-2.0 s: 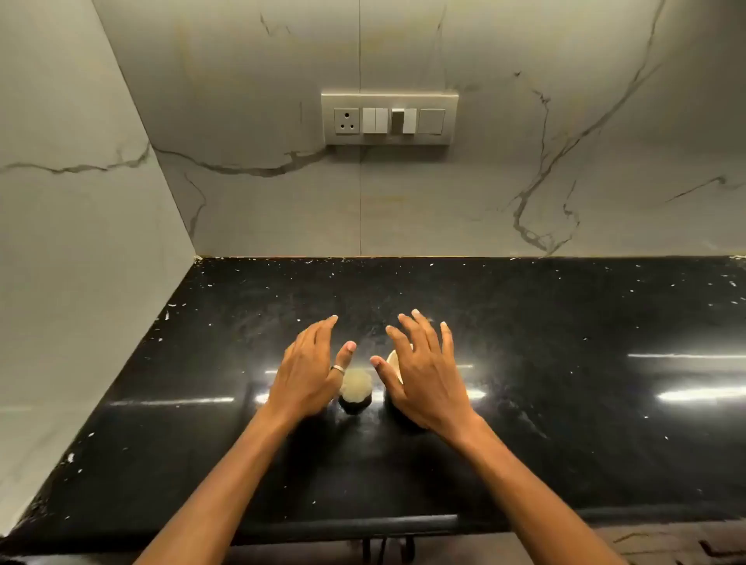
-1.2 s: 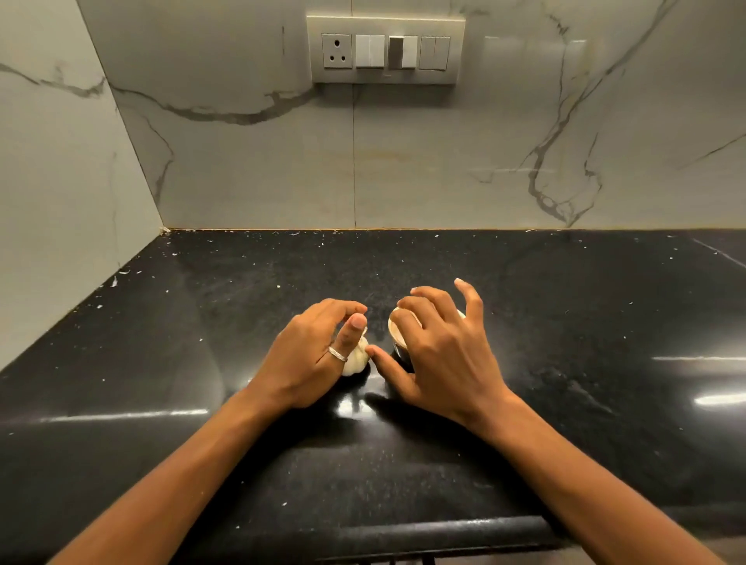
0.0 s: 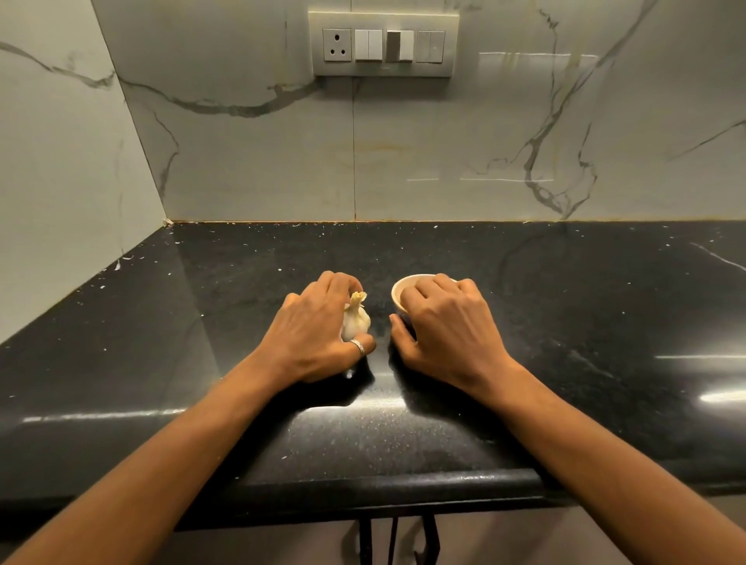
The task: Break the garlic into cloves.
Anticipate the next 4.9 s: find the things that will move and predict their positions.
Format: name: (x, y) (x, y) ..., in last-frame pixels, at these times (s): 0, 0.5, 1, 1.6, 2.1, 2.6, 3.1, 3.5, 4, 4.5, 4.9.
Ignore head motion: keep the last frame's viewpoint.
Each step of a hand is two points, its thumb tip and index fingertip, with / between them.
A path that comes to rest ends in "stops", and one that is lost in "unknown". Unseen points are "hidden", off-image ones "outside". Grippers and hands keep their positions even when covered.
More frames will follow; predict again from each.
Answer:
white garlic bulb: (356, 320) (361, 314) (363, 315) (359, 313) (341, 309) (339, 310) (343, 310) (343, 315) (320, 292) stops
blue patterned bowl: (434, 302) (450, 297) stops
papery strip of garlic skin: hidden hidden hidden hidden hidden hidden (358, 288) (360, 288) (351, 301) (348, 303) (343, 313)
left hand: (370, 336)/(359, 298) (373, 335)/(361, 285) (375, 327)/(363, 297) (359, 328)/(368, 305) (356, 323)/(354, 298) (353, 321)/(355, 297) (343, 323)/(351, 280) (344, 305)/(344, 295) (308, 267)/(319, 266) (300, 260)/(312, 259) (305, 262)/(318, 263)
right hand: (399, 320)/(414, 316) (407, 312)/(434, 302) (381, 305)/(380, 294) (371, 307)/(377, 319) (353, 293)/(354, 291) (350, 292)/(353, 294) (362, 292)/(365, 299) (367, 290)/(369, 300) (369, 296)/(376, 306) (365, 302)/(375, 312) (355, 312)/(368, 326)

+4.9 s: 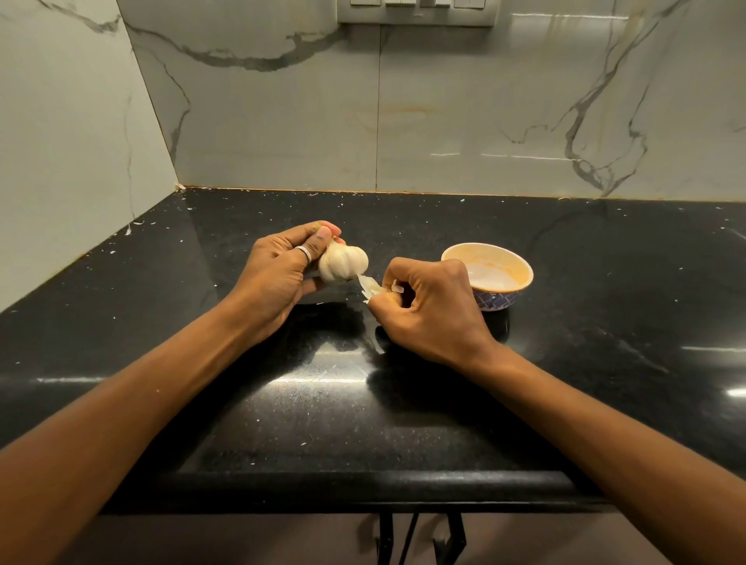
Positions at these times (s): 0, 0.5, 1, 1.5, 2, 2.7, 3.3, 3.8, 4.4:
white garlic bulb: (343, 261) (351, 273) (347, 282) (358, 291) (356, 291) (359, 291) (359, 294) stops
papery strip of garlic skin: (375, 288) (367, 335) (367, 335) (367, 335) (367, 335) hidden hidden hidden hidden
left hand: (326, 231)/(340, 232) (342, 241)/(361, 246) (347, 249)/(371, 239) (356, 282)/(381, 250) (366, 280)/(380, 257) (369, 286)/(377, 292) (364, 288)/(384, 273) (366, 284)/(383, 287) (362, 290)/(380, 276)
right hand: (381, 287)/(395, 304) (380, 261)/(378, 268) (362, 281)/(366, 273) (348, 293)/(358, 279) (357, 286)/(372, 285) (363, 286)/(369, 280) (367, 283)/(373, 284) (366, 279)/(379, 284) (389, 279)/(400, 286)

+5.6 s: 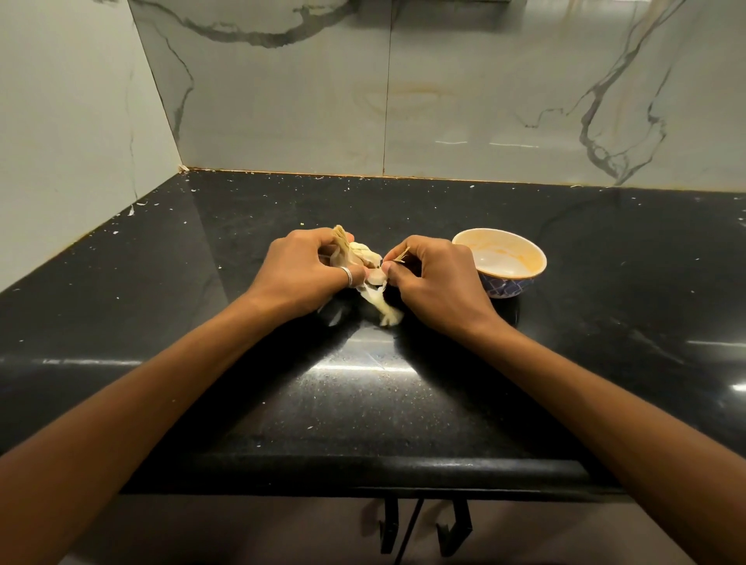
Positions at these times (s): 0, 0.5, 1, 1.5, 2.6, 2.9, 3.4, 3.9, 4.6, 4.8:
plump garlic clove: (377, 277) (376, 286) (376, 296) (376, 306) stops
left hand: (364, 273)/(360, 250) (368, 264)/(370, 247) (372, 270)/(381, 258) (368, 266)/(376, 250) (371, 256)/(376, 234) (368, 257)/(375, 236) (365, 252)/(371, 225) (365, 258)/(377, 238) (368, 278)/(390, 245) (370, 281)/(391, 247)
right hand: (389, 261)/(384, 263) (373, 262)/(379, 255) (373, 266)/(389, 271) (386, 262)/(386, 265) (373, 277)/(382, 244) (371, 275)/(377, 241) (371, 255)/(379, 237) (386, 247)/(375, 240) (373, 259)/(375, 263) (376, 260)/(376, 264)

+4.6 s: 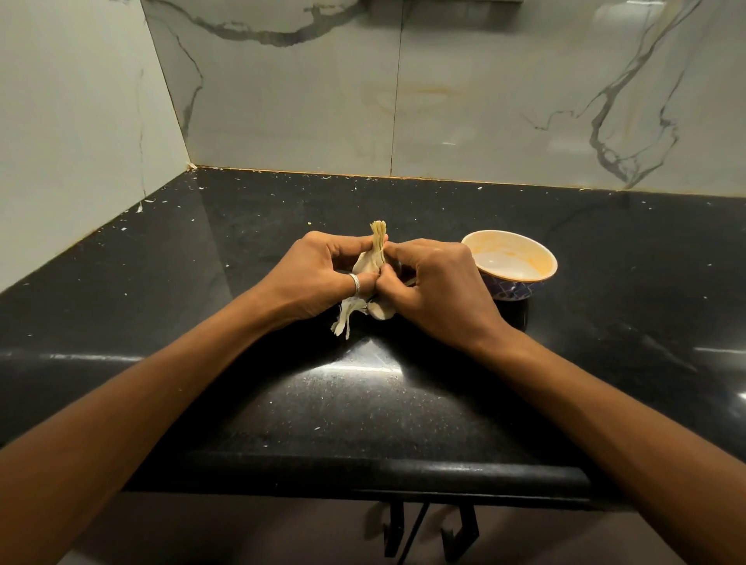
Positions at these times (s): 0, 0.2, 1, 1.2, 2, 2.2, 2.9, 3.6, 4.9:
white garlic bulb: (371, 264) (369, 264) (370, 252) (368, 250) (386, 250) (388, 254) (391, 260) (388, 255) (389, 250)
left hand: (376, 278)/(400, 245) (378, 281)/(400, 247) (365, 263)/(376, 227) (364, 260)/(376, 225) (371, 256)/(378, 236) (374, 259)/(379, 238) (376, 263)/(382, 251) (361, 251)/(371, 239) (370, 247)/(377, 236)
right hand: (382, 259)/(384, 263) (385, 260)/(384, 264) (400, 255)/(395, 255) (393, 252)/(391, 249) (378, 253)/(390, 232) (377, 252)/(388, 242) (380, 256)/(384, 250) (376, 255)/(376, 251) (392, 253)/(375, 237)

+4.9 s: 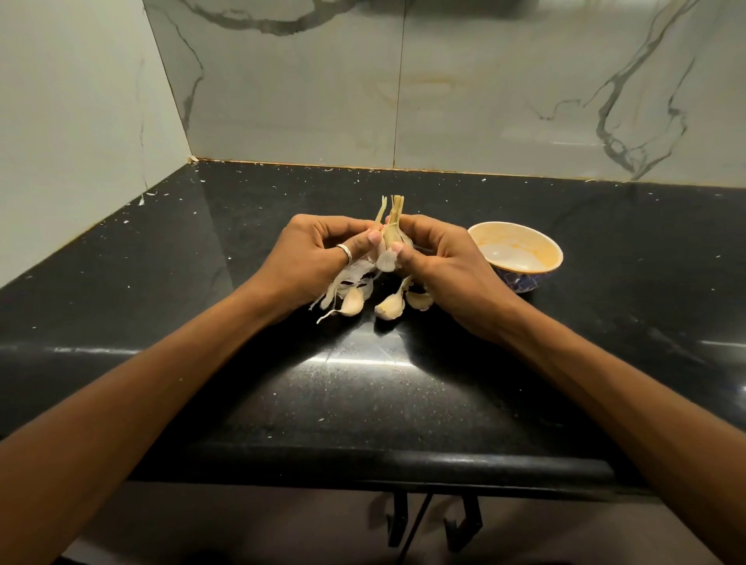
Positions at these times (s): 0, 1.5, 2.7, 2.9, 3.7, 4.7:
white garlic bulb: (393, 242) (399, 253) (400, 249) (393, 252) (372, 260) (372, 259)
left hand: (373, 239)/(380, 228) (377, 264)/(381, 252) (364, 232)/(365, 221) (378, 235)/(387, 221) (374, 241)/(377, 234) (375, 251)/(379, 240)
right hand: (396, 244)/(378, 229) (379, 259)/(389, 245) (405, 236)/(388, 227) (395, 237)/(375, 227) (381, 253)/(370, 244) (389, 247)/(390, 253)

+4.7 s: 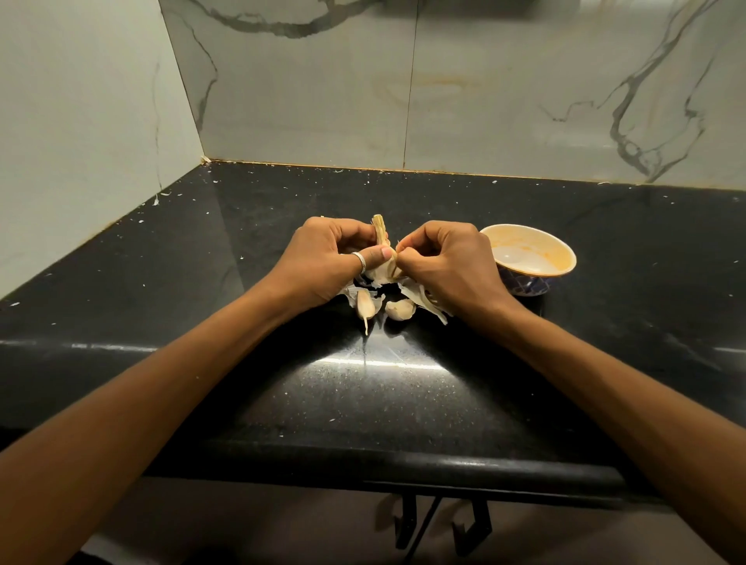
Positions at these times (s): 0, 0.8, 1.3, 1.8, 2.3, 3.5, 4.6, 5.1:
left hand: (386, 253)/(390, 241) (369, 251)/(386, 226) (382, 258)/(388, 232) (378, 262)/(390, 236) (382, 269)/(395, 239) (381, 253)/(391, 239) (381, 248)/(385, 244) (376, 239)/(379, 235)
right hand: (400, 249)/(401, 255) (403, 248)/(388, 248) (405, 251)/(388, 251) (397, 244)/(394, 251) (396, 248)/(401, 257) (401, 246)/(404, 254) (418, 232)/(418, 240) (400, 235)/(393, 232)

